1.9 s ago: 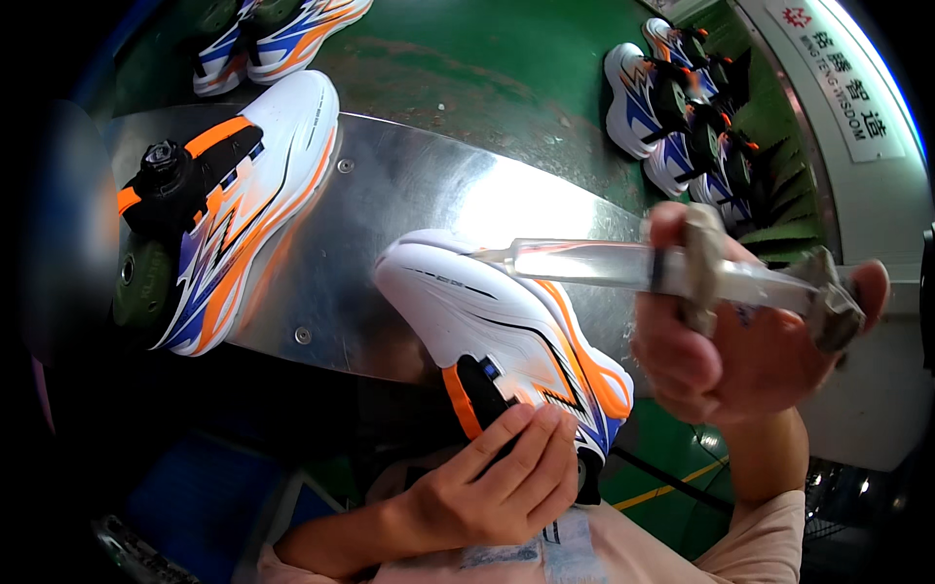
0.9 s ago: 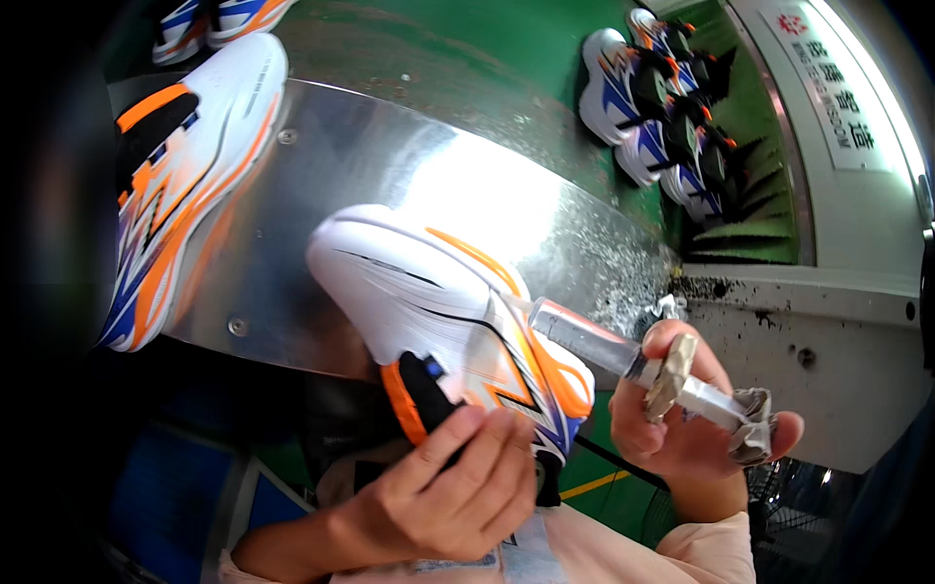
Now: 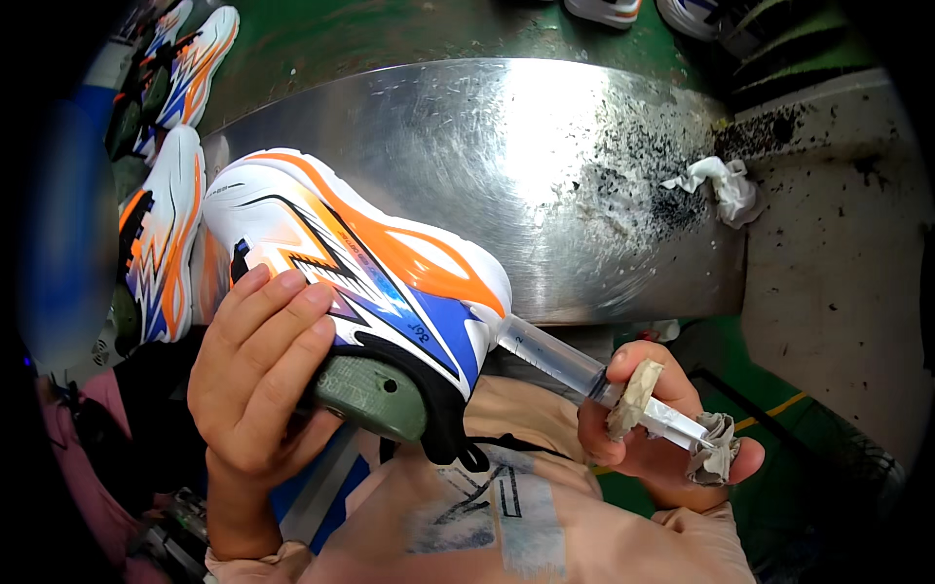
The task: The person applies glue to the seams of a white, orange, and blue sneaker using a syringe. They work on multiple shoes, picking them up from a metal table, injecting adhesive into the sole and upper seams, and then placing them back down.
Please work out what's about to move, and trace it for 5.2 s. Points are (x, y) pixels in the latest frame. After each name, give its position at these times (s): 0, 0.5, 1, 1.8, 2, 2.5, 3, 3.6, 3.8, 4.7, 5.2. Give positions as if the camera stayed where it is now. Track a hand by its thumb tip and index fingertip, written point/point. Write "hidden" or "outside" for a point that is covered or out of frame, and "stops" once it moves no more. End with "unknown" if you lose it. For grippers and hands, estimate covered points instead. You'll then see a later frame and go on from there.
clear glue syringe with taped grips: (614, 391) (636, 356) (668, 360) (641, 266) (429, 185) (398, 363) (687, 418) (679, 402) (653, 383) (659, 254) (642, 273)
white, orange and blue sneaker: (358, 285) (423, 236) (543, 271) (472, 289) (343, 308) (391, 339) (387, 335) (389, 292) (410, 252) outside outside
left hand: (343, 382)/(321, 319) (373, 307)/(431, 204) (509, 237)/(498, 133) (475, 358)/(532, 278) (318, 365)/(303, 363) (348, 441)/(342, 436) (313, 416)/(300, 410) (326, 357)/(261, 312) (336, 312)/(286, 214) outside (200, 41)/(180, 30)
right hand: (785, 461)/(593, 356) (777, 412)/(587, 321) (742, 414)/(606, 305) (747, 274)/(641, 241) (638, 56)/(407, 170) unknown

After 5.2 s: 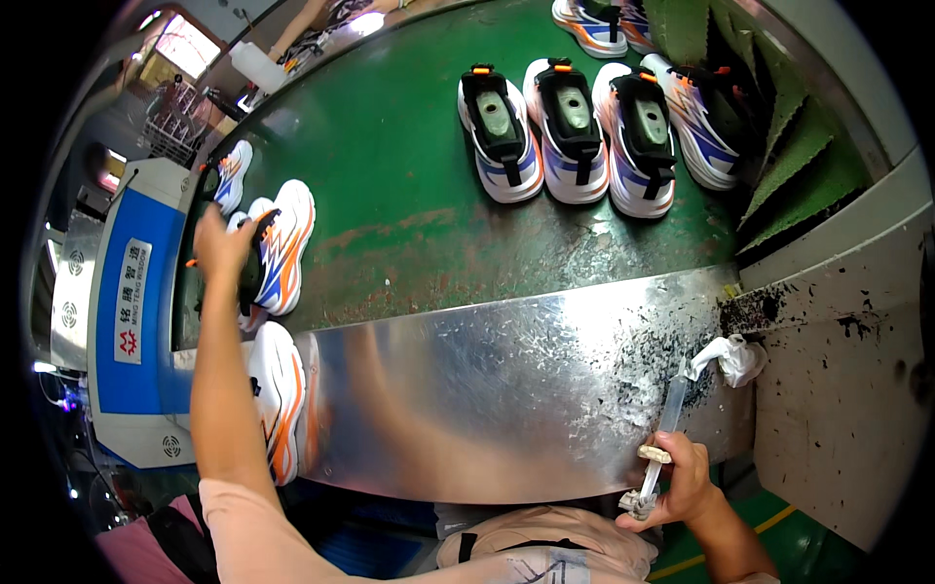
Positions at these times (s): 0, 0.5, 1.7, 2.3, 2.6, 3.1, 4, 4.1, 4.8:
clear glue syringe with taped grips: (660, 442) (635, 441) (637, 499) (342, 413) (347, 396) (356, 439) (608, 557) (620, 547) (667, 513)
white, orange and blue sneaker: (280, 245) (367, 285) (452, 462) (469, 457) (476, 450) (468, 449) (457, 468) (459, 468) (547, 464)
left hand: (273, 221)/(250, 202) (312, 342)/(302, 265) (460, 518)/(470, 513) (479, 544)/(483, 532) (481, 547)/(483, 532) (479, 547)/(483, 531) (455, 517)/(463, 504) (454, 514)/(462, 495) (530, 497)/(554, 412)
right hand: (608, 518)/(661, 436) (601, 515)/(637, 428) (616, 580)/(651, 457) (251, 365)/(329, 384) (240, 331)/(338, 373) (240, 436)/(409, 413) outside/(600, 532) outside/(614, 522) (750, 555)/(630, 480)

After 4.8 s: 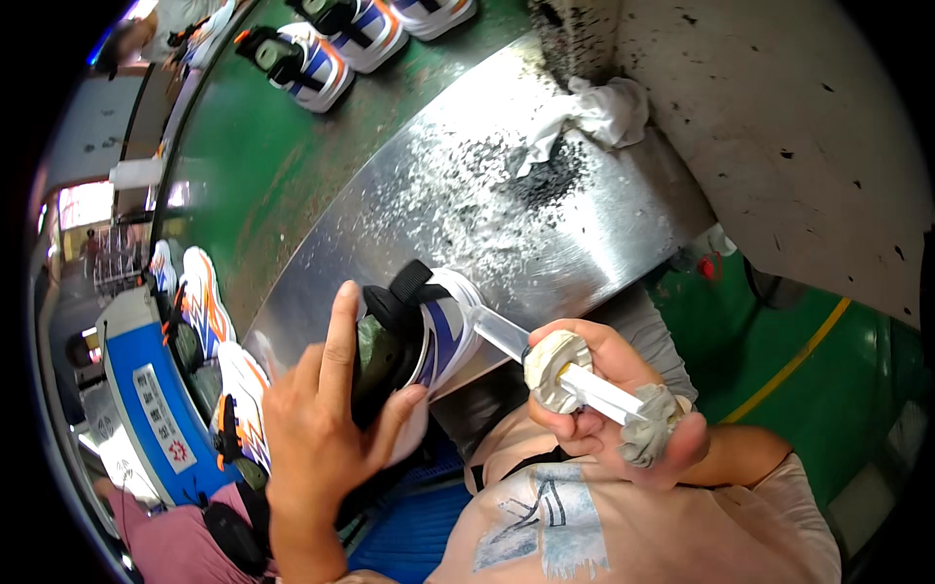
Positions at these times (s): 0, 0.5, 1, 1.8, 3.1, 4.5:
clear glue syringe with taped grips: (549, 365) (512, 458) (315, 340) (511, 458) (557, 420) (571, 268)
white, orange and blue sneaker: (416, 347) (412, 386) (354, 413) (364, 428) (344, 347) (369, 383)
left hand: (413, 392)/(346, 289) (399, 338)/(329, 277) (357, 443)/(348, 443) (388, 462)/(367, 468) (320, 372)/(285, 299) (334, 418)/(282, 364)
right hand: (732, 421)/(518, 330) (625, 583)/(510, 396) (273, 205)/(306, 338) unknown

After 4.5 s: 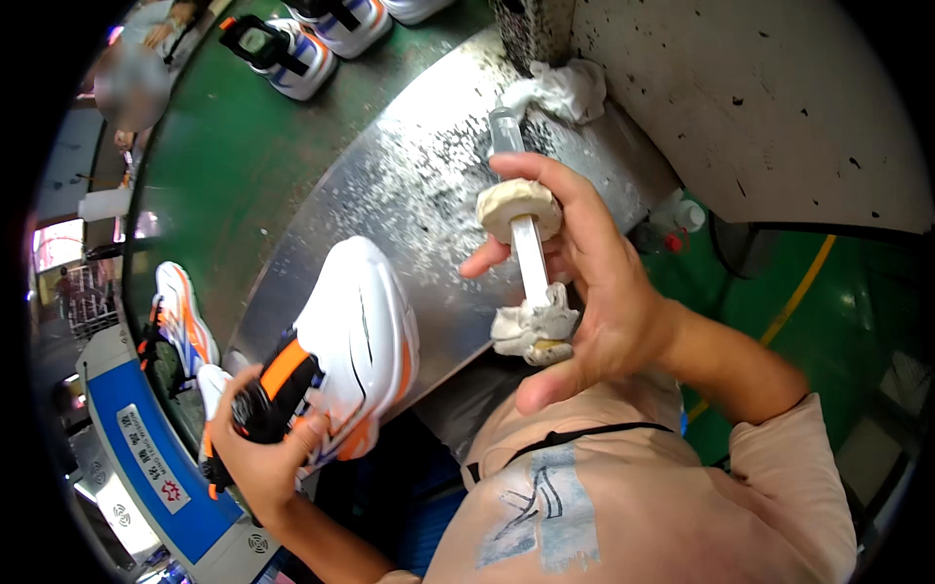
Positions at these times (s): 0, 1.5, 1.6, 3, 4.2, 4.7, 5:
clear glue syringe with taped grips: (520, 219) (386, 209) (422, 213) (505, 293) (516, 293) (210, 401) (208, 431)
white, orange and blue sneaker: (333, 358) (234, 299) (204, 234) (247, 103) stops
white, orange and blue sneaker: (181, 324) (181, 324) (181, 324) (227, 339) (314, 369) (351, 387) (369, 386)
left hand: (309, 416)/(255, 368) (221, 334)/(202, 313) (200, 281)/(182, 268) (233, 392)/(227, 414) (322, 425)/(285, 391) (386, 475)/(374, 463) (396, 492)/(383, 469)
right hand: (497, 403)/(489, 167) (367, 299)/(370, 185) (394, 304)/(390, 190) (532, 419)/(491, 276) (548, 404)/(506, 271) unknown

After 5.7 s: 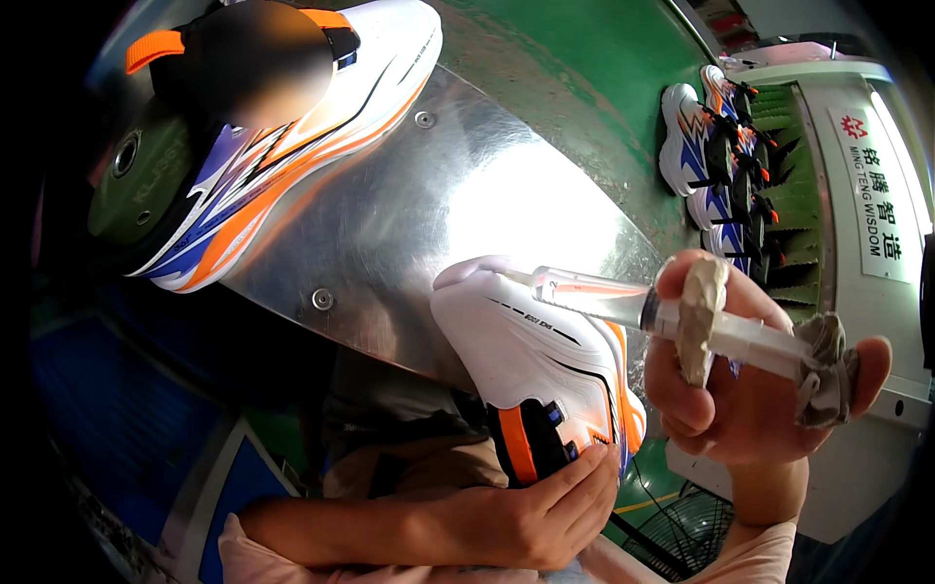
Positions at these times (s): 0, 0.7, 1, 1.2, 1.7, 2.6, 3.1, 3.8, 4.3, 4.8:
clear glue syringe with taped grips: (665, 317) (679, 459) (672, 486) (668, 489) (662, 472) (681, 460) (682, 474) (659, 384) (699, 442) (698, 481)
white, orange and blue sneaker: (541, 365) (510, 365) (523, 373) (538, 378) (589, 399) (664, 409) (666, 427) (581, 393) (506, 405) (522, 414)
left hand: (585, 510)/(596, 478) (563, 492)/(577, 480) (560, 488)/(573, 473) (566, 480)/(581, 467) (613, 486)/(603, 438) (638, 413)/(686, 358) (687, 384)/(693, 340) (598, 458)/(644, 425) (517, 482)/(540, 485) (492, 472)/(507, 476)
right hand: (900, 328)/(657, 262) (779, 500)/(649, 433) (759, 522)/(639, 462) (744, 520)/(653, 469) (726, 494)/(645, 457) (710, 495)/(648, 430) (696, 531)/(659, 445) (701, 392)/(668, 376) (812, 439)/(648, 418) (766, 500)/(683, 467)

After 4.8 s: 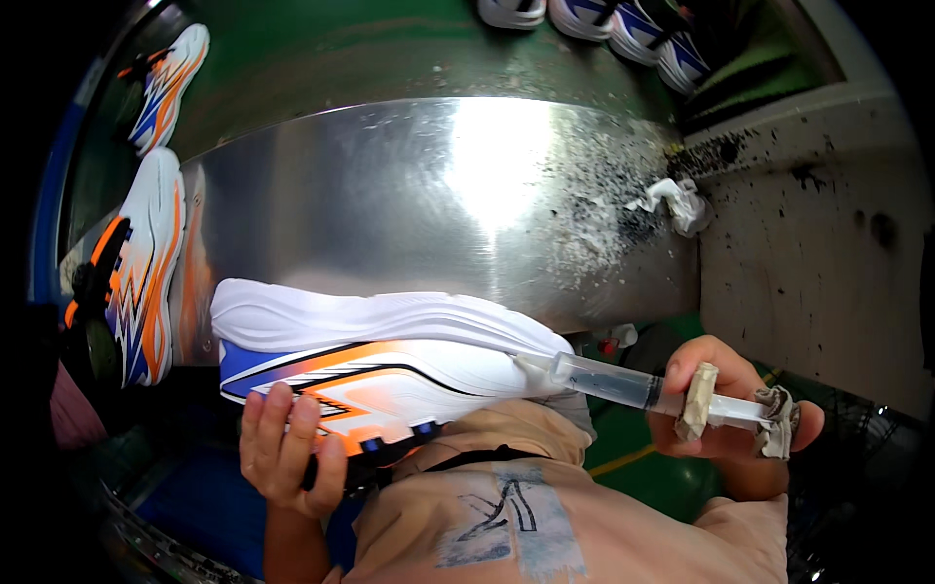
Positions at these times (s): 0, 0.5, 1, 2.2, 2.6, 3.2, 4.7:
clear glue syringe with taped grips: (672, 397) (679, 382) (641, 348) (614, 287) (601, 275) (669, 308) (613, 300)
white, orange and blue sneaker: (387, 365) (401, 322) (439, 250) outside stops
white, orange and blue sneaker: (165, 88) (165, 88) (165, 88) (165, 88) (229, 32) (391, 160) (304, 281)
left hand: (338, 436)/(328, 438) (347, 391)/(300, 351) (333, 295)/(320, 174) (174, 64)/(152, 44) (185, 32)/(163, 60) (212, 248)/(323, 55) (329, 368)/(335, 289)
right hand: (840, 406)/(645, 372) (823, 439)/(650, 352) (739, 487)/(623, 312) (562, 371)/(616, 268) (555, 354)/(602, 255) (644, 401)/(643, 279) (591, 392)/(613, 276)

